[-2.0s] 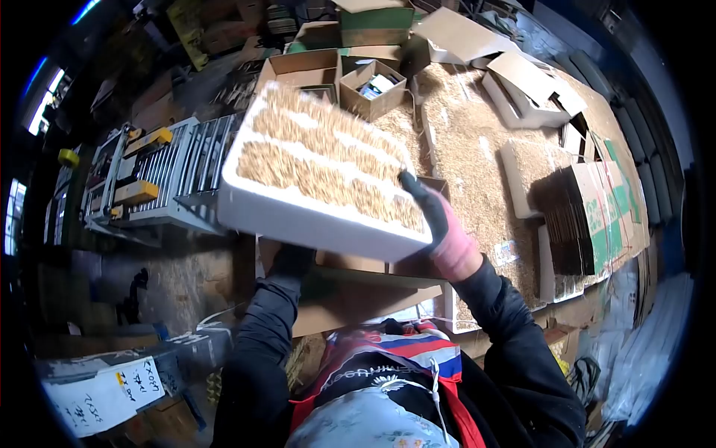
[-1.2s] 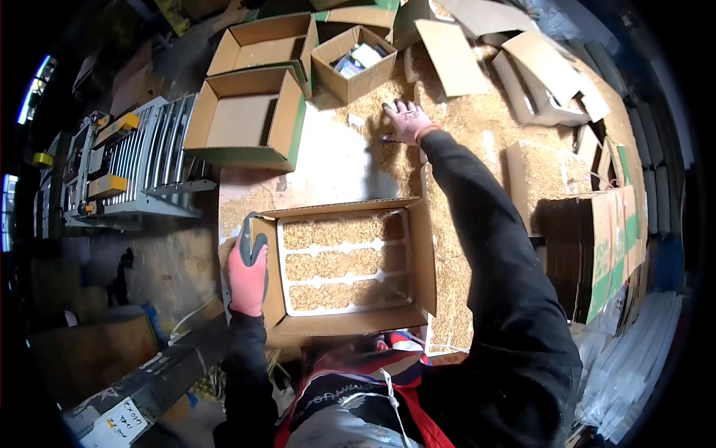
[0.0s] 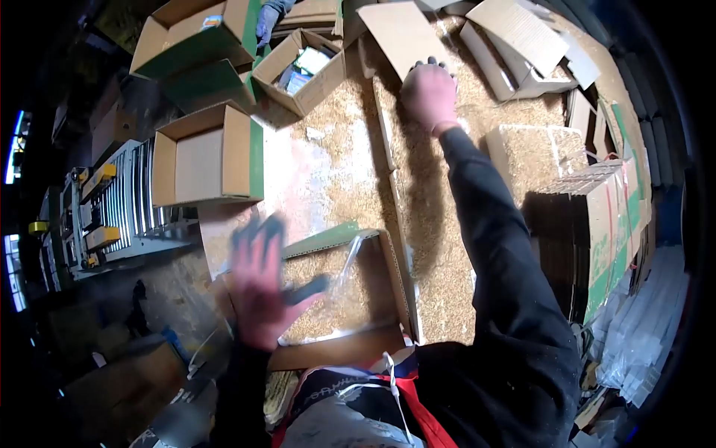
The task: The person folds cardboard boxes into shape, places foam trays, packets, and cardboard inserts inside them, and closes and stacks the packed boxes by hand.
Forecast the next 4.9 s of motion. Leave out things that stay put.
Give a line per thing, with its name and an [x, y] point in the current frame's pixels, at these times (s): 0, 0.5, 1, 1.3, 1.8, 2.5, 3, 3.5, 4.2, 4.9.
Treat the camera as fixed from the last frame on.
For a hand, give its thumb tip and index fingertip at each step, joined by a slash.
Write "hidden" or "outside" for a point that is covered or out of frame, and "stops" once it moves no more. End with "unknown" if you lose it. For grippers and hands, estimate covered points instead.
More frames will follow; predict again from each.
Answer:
green and brown cardboard box: [327, 293] [327, 293] [327, 293] [327, 293] [313, 294] [295, 247] [181, 162] [181, 151] stops
green and brown cardboard box: [326, 331] [326, 331] [326, 331] [326, 331] [326, 331] [326, 331] [326, 331] [261, 320] [251, 326] [298, 315]
cardboard insert sheet: [403, 39] [450, 191] [80, 233] [92, 330] [320, 299] [284, 256] [161, 172] [170, 165] stops
small plastic packet: [484, 279] [484, 279] [483, 288] [516, 278] hidden hidden hidden hidden hidden hidden
left hand: [312, 282]/[280, 235] [362, 184]/[385, 135] [90, 308]/[72, 290] [135, 387]/[96, 394] [319, 352]/[315, 323] [224, 263]/[200, 242] [155, 257]/[155, 250] [204, 370]/[184, 350] [170, 351]/[158, 326] [222, 289]/[186, 262]
right hand: [409, 89]/[419, 67] [493, 210]/[501, 184] [497, 282]/[507, 276] [500, 280]/[505, 273] [420, 259]/[410, 241] [343, 253]/[351, 206] [209, 153]/[232, 123] [298, 322]/[283, 287] [363, 391]/[355, 395] [339, 341]/[383, 287]

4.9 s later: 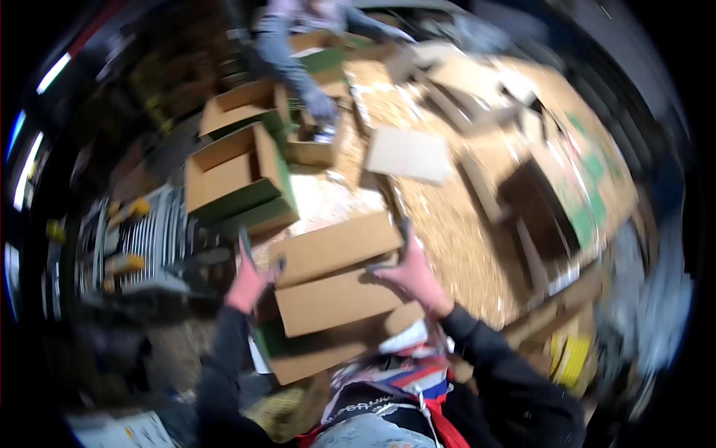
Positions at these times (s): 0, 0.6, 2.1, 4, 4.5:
green and brown cardboard box: [336, 274] [346, 303] [375, 264] [268, 143] [216, 159]
cardboard insert sheet: [407, 156] [407, 156] [404, 149] [265, 149] hidden
left hand: [269, 258]/[245, 229] [274, 301]/[264, 284] [315, 222]/[308, 205] [208, 190]/[189, 189] [208, 279]/[206, 275]
right hand: [374, 274]/[402, 224] [478, 312]/[496, 312] [406, 171]/[412, 143] [339, 159]/[331, 137] [286, 173]/[306, 143]

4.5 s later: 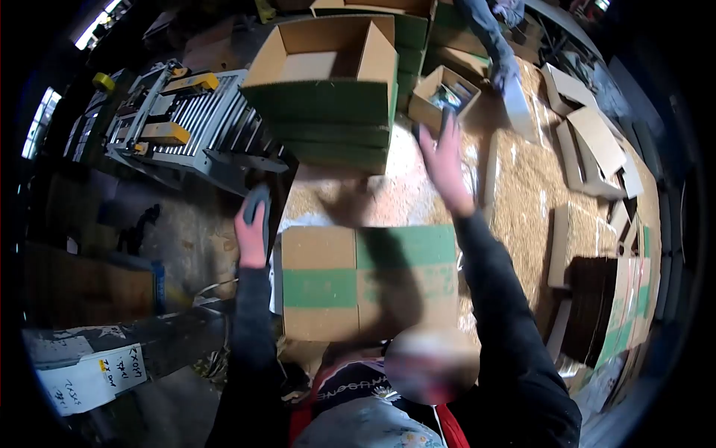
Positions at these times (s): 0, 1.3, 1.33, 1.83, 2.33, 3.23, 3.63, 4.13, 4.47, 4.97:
green and brown cardboard box: [369, 282] [428, 272] [427, 269] [425, 268] [399, 296] [417, 281] [390, 309] [455, 266] stops
white foam tray of husks: [518, 258] [518, 258] [518, 258] [518, 258] [518, 258] [503, 191] [463, 271] [446, 268] stops
cardboard insert sheet: [596, 140] [596, 140] [596, 140] [596, 140] [596, 140] [596, 140] [596, 140] [566, 138] [571, 140] [564, 156]
left hand: [260, 204]/[260, 196] [423, 268]/[469, 247] [421, 270]/[457, 256] [399, 190]/[389, 143] [296, 291]/[291, 274] [385, 234]/[374, 216] [386, 221]/[388, 205] [436, 177]/[433, 157] [447, 100]/[441, 89] [449, 109]/[443, 97]
right hand: [416, 134]/[449, 111] [431, 310]/[430, 303] [437, 317]/[432, 307] [468, 293]/[503, 269] [455, 308]/[468, 290] [548, 264]/[554, 241] [522, 286]/[523, 267] [569, 164]/[567, 172] [584, 165]/[582, 164] [585, 198]/[578, 196]

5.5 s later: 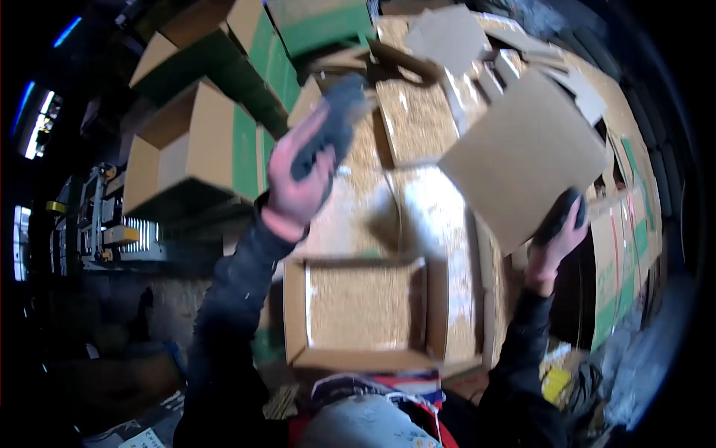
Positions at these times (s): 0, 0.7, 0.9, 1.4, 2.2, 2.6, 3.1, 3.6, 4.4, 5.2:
green and brown cardboard box: [365, 311] [365, 311] [365, 300] [191, 64] [158, 138] stops
green and brown cardboard box: [280, 414] [280, 414] [280, 414] [280, 414] [309, 378] outside [409, 398] [394, 346] [379, 326] [371, 327]
cardboard insert sheet: [522, 160] [351, 329] [363, 304] [163, 85] [142, 145] [142, 145] [142, 145] [142, 145] hidden hidden
left hand: [346, 168]/[352, 131] [242, 310]/[253, 289] [327, 322]/[306, 296] [169, 212]/[147, 201] [282, 356]/[261, 343] [261, 370]/[266, 361] [289, 339]/[272, 304] [394, 286]/[398, 268] [307, 310]/[292, 291] [307, 313]/[293, 296]
right hand: [574, 199]/[567, 187] [428, 341]/[431, 314] [418, 317]/[425, 292] [282, 92]/[291, 68] [348, 346]/[351, 317] [407, 384]/[406, 377] [459, 379]/[459, 374] [434, 320]/[475, 270] [503, 302]/[498, 291] [554, 237]/[557, 257]

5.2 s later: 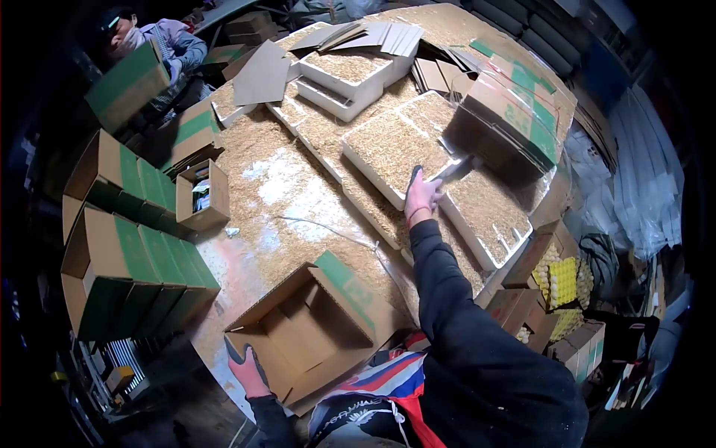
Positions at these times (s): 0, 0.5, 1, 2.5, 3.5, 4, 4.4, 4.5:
green and brown cardboard box: [302, 334] [321, 324] [336, 324] [327, 291] [327, 291] [325, 283] [331, 300] [328, 296]
white foam tray of husks: [403, 151] [255, 239] [322, 299] [331, 294] [331, 294] hidden hidden hidden
cardboard insert sheet: hidden hidden hidden [327, 62] [192, 293] [331, 288] [315, 304] [317, 300]
left hand: [249, 348]/[235, 341] [251, 303]/[242, 297] [249, 302]/[244, 291] [285, 128]/[278, 100] [158, 351]/[163, 329] [284, 302]/[278, 288] [282, 319]/[268, 306] [301, 314]/[269, 301]
right hand: [419, 169]/[441, 181] [327, 284]/[323, 248] [362, 286]/[357, 266] [336, 86]/[331, 81] [386, 204]/[383, 197] [393, 251]/[386, 232] [374, 277]/[374, 248] [362, 283]/[366, 250]

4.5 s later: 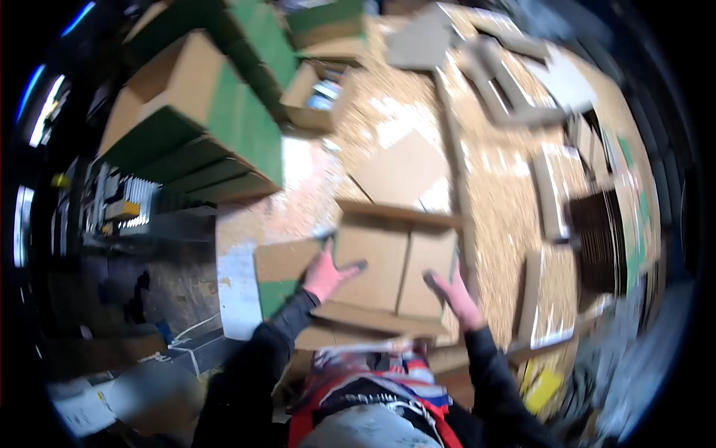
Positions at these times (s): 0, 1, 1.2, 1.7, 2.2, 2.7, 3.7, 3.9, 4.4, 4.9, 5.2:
green and brown cardboard box: [392, 269] [131, 85] stops
green and brown cardboard box: [289, 280] [315, 297] [329, 298] [277, 349] [301, 338] [358, 271] [354, 279] [358, 282] [342, 326] [379, 282] [387, 284]
white foam tray of husks: [550, 297] [550, 297] [550, 297] [550, 297] [550, 297] [550, 297] [554, 284] [550, 286] [344, 230] [376, 279] [381, 277]
left hand: [356, 270]/[331, 236] [251, 288]/[239, 282] [272, 310]/[254, 294] [281, 300]/[281, 289] [310, 276]/[314, 260] [332, 247]/[336, 210] [298, 250]/[288, 228] [304, 256]/[291, 237] [326, 226]/[329, 213] [320, 239]/[316, 219] [326, 216]/[325, 203]
right hand: [432, 280]/[452, 251] [321, 271]/[325, 237] [327, 296]/[331, 266] [336, 323]/[331, 305] [355, 331]/[327, 296] [399, 293]/[435, 249] [564, 319]/[567, 326] [558, 322]/[564, 321] [435, 300]/[428, 274] [421, 292]/[430, 268] [407, 308]/[402, 281]

